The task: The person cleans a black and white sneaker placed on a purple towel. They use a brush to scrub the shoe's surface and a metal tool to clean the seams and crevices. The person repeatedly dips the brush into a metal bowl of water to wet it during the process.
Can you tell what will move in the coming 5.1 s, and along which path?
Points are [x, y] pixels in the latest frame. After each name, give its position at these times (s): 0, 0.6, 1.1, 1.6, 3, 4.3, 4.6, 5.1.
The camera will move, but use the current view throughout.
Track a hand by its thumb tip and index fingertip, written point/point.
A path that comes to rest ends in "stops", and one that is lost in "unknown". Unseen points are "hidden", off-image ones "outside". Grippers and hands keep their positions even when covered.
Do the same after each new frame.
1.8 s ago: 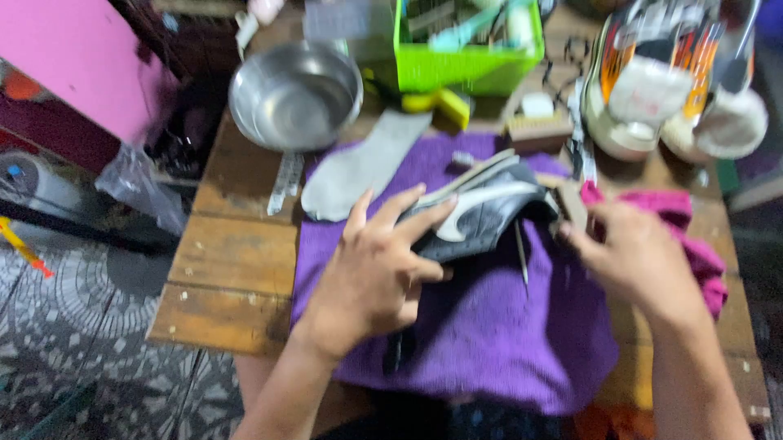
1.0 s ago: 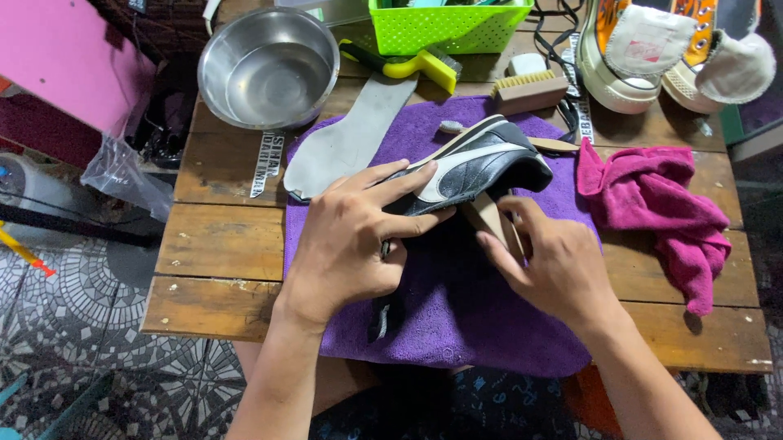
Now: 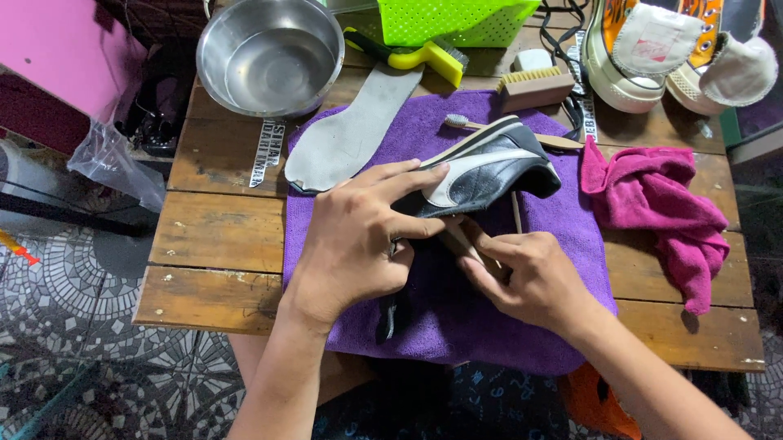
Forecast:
wooden brush with dark bristles: [471, 246] [498, 220] [450, 254] [519, 205] [511, 210] [470, 246] [487, 233] [485, 236]
left hand: [399, 245]/[444, 238] [395, 251]/[448, 240] [398, 243]/[444, 232] [398, 239]/[450, 223] [399, 244]/[448, 231] [384, 267]/[449, 239] [388, 267]/[445, 232] [387, 261]/[441, 234]
right hand: [465, 262]/[495, 274] [489, 222]/[500, 234] [445, 272]/[468, 280] [510, 204]/[528, 228] [503, 211]/[522, 231] [440, 255]/[431, 244] [473, 249]/[450, 232] [460, 244]/[445, 225]

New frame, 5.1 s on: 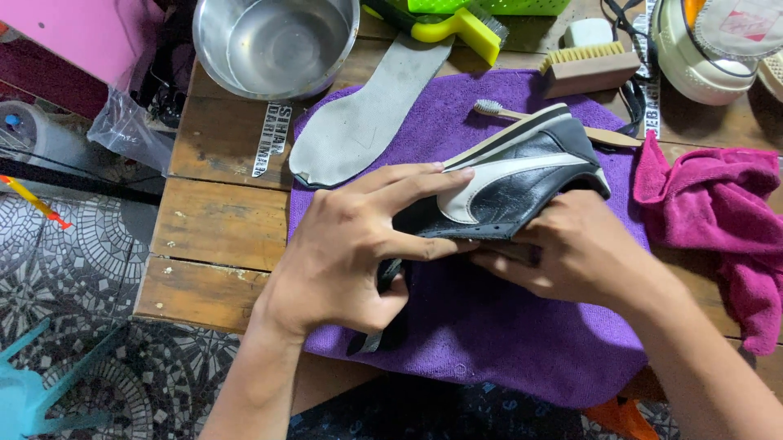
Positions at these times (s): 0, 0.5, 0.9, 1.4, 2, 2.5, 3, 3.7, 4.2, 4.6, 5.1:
black and white sneaker: [480, 202] [442, 174] [442, 217] [431, 197] [437, 166] [417, 206] [394, 173] [386, 166] [390, 169] [390, 184] [374, 187]
wooden brush with dark bristles: [511, 252] [680, 160] [606, 185] [594, 189] [620, 171] [651, 166] [634, 168] [631, 170] [655, 143] outside [269, 33]
left hand: [393, 284]/[458, 259] [386, 239]/[429, 160] [414, 284]/[404, 208] [424, 161]/[381, 115] [373, 158]/[365, 65] [373, 247]/[305, 179] [396, 224]/[326, 176] [278, 195]/[287, 233] [281, 210]/[305, 178] [339, 236]/[304, 173] [335, 258]/[306, 181]
right hand: [481, 259]/[465, 236] [720, 184]/[675, 147] [643, 194]/[592, 195] [626, 198]/[586, 199] [652, 178]/[615, 192] [681, 173]/[635, 174] [652, 174]/[622, 164] [645, 175]/[627, 158] [632, 175]/[660, 164] [356, 35]/outside [292, 47]/[303, 25]

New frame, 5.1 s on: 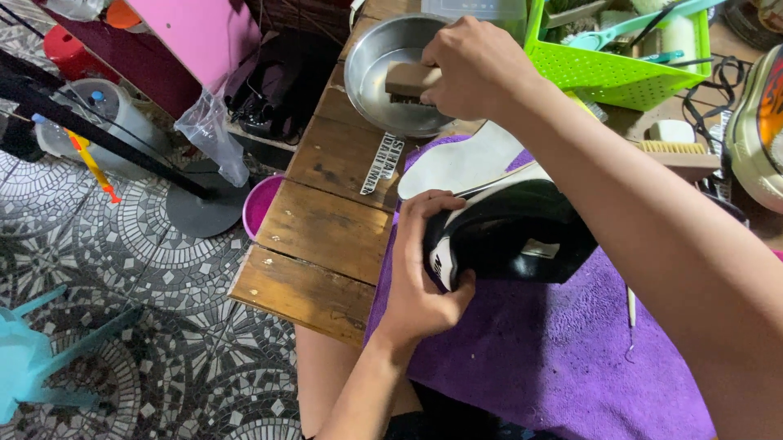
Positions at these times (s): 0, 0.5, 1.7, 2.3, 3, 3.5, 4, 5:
black and white sneaker: [520, 226] [517, 226] [517, 227] [531, 235] [535, 238] [530, 244] [528, 257] [574, 244]
wooden brush with dark bristles: [414, 83] [418, 85] [438, 62] [459, 72] [472, 75] [500, 47] [545, 86] [594, 295]
left hand: [465, 279]/[460, 209] [471, 286]/[466, 208] [461, 290]/[461, 208] [482, 266]/[467, 212] [476, 284]/[471, 220] [486, 267]/[477, 225] [494, 265]/[484, 229] [528, 292]/[520, 238]
right hand: [429, 97]/[442, 82] [432, 98]/[446, 85] [446, 85]/[459, 55] [458, 108]/[482, 79] [469, 109]/[497, 87] [489, 50]/[504, 79] [577, 90]/[554, 80] [583, 283]/[576, 269]

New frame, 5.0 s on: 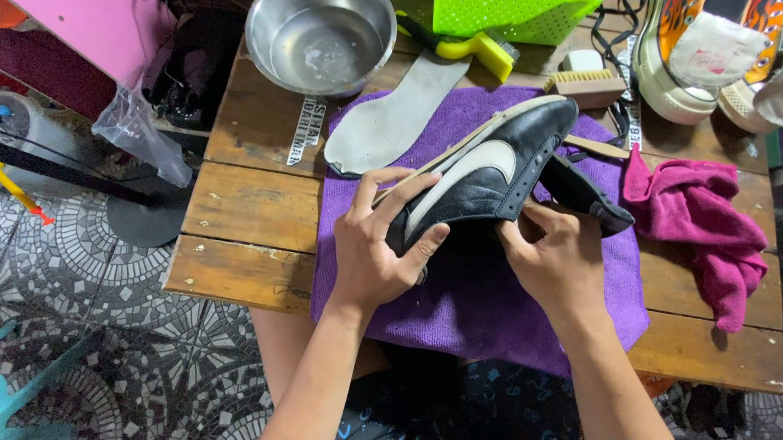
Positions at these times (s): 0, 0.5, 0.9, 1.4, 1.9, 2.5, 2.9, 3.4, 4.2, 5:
wooden brush with dark bristles: [524, 226] [493, 233] [483, 242] [497, 229] [488, 231] [454, 267] [471, 255] [492, 235] [526, 216] hidden
right hand: [513, 216]/[505, 205] [488, 238]/[485, 244] [476, 258]/[471, 242] [492, 229]/[502, 256] [481, 243]/[482, 243] [452, 282]/[465, 284] [471, 285]/[476, 277] [486, 256]/[492, 237] [512, 225]/[519, 206] [508, 216]/[519, 227]

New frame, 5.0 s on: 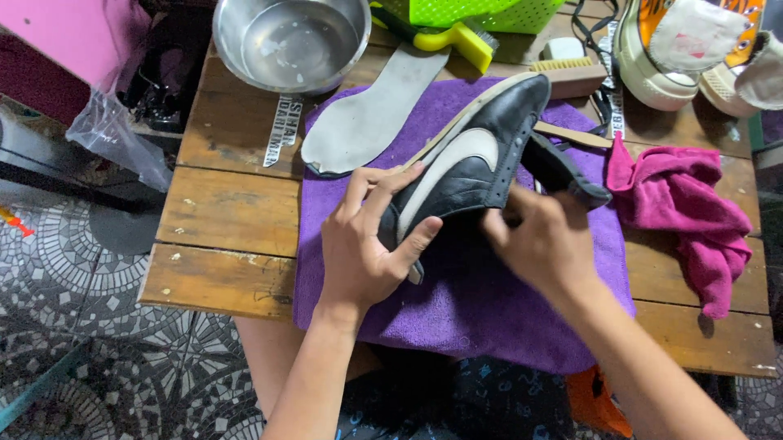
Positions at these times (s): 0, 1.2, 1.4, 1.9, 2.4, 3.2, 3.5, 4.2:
wooden brush with dark bristles: hidden [493, 230] [491, 232] [526, 196] [487, 220] hidden hidden [476, 227]
right hand: [490, 211]/[502, 222] [486, 224]/[506, 231] [483, 243]/[487, 226] [499, 185]/[514, 170] [472, 223]/[486, 218] [486, 199]/[500, 202] [492, 217]/[509, 205] [481, 265]/[481, 229]

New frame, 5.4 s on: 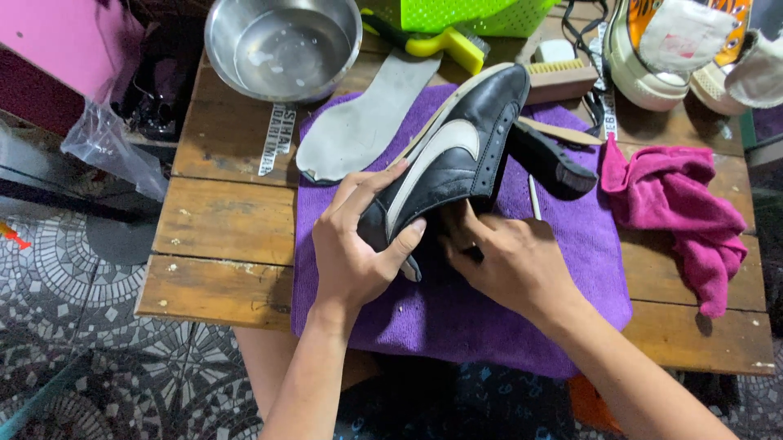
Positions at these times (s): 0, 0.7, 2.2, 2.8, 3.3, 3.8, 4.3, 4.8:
wooden brush with dark bristles: [458, 230] [473, 214] [479, 220] [478, 220] [471, 233] [499, 222] [444, 263] [497, 225]
right hand: [450, 247]/[457, 213] [462, 221]/[481, 217] [481, 249]/[485, 235] [478, 239]/[474, 219] [485, 266]/[478, 255] [482, 245]/[508, 264] [443, 282]/[443, 250] [504, 232]/[495, 203]

